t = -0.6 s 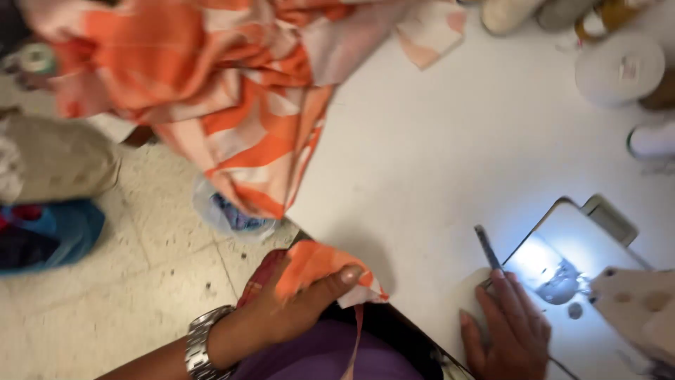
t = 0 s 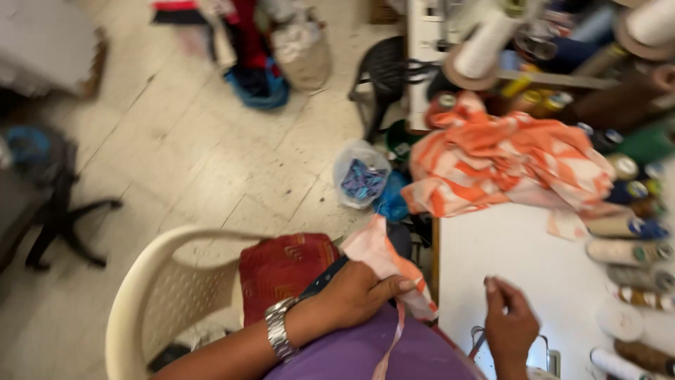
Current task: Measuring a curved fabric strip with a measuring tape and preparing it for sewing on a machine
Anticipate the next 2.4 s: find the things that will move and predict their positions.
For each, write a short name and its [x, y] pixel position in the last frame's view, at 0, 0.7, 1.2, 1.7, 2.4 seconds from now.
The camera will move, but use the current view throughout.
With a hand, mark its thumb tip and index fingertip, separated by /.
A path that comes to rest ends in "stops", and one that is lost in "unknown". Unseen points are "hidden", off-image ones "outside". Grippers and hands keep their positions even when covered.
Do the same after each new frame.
small orange and white fabric piece: [388, 264] [195, 127] outside outside outside
left hand: [410, 280]/[397, 295] [160, 101]/[176, 130] outside outside outside
right hand: [487, 291]/[486, 281] [245, 142]/[239, 139] [55, 87]/[42, 85] outside outside

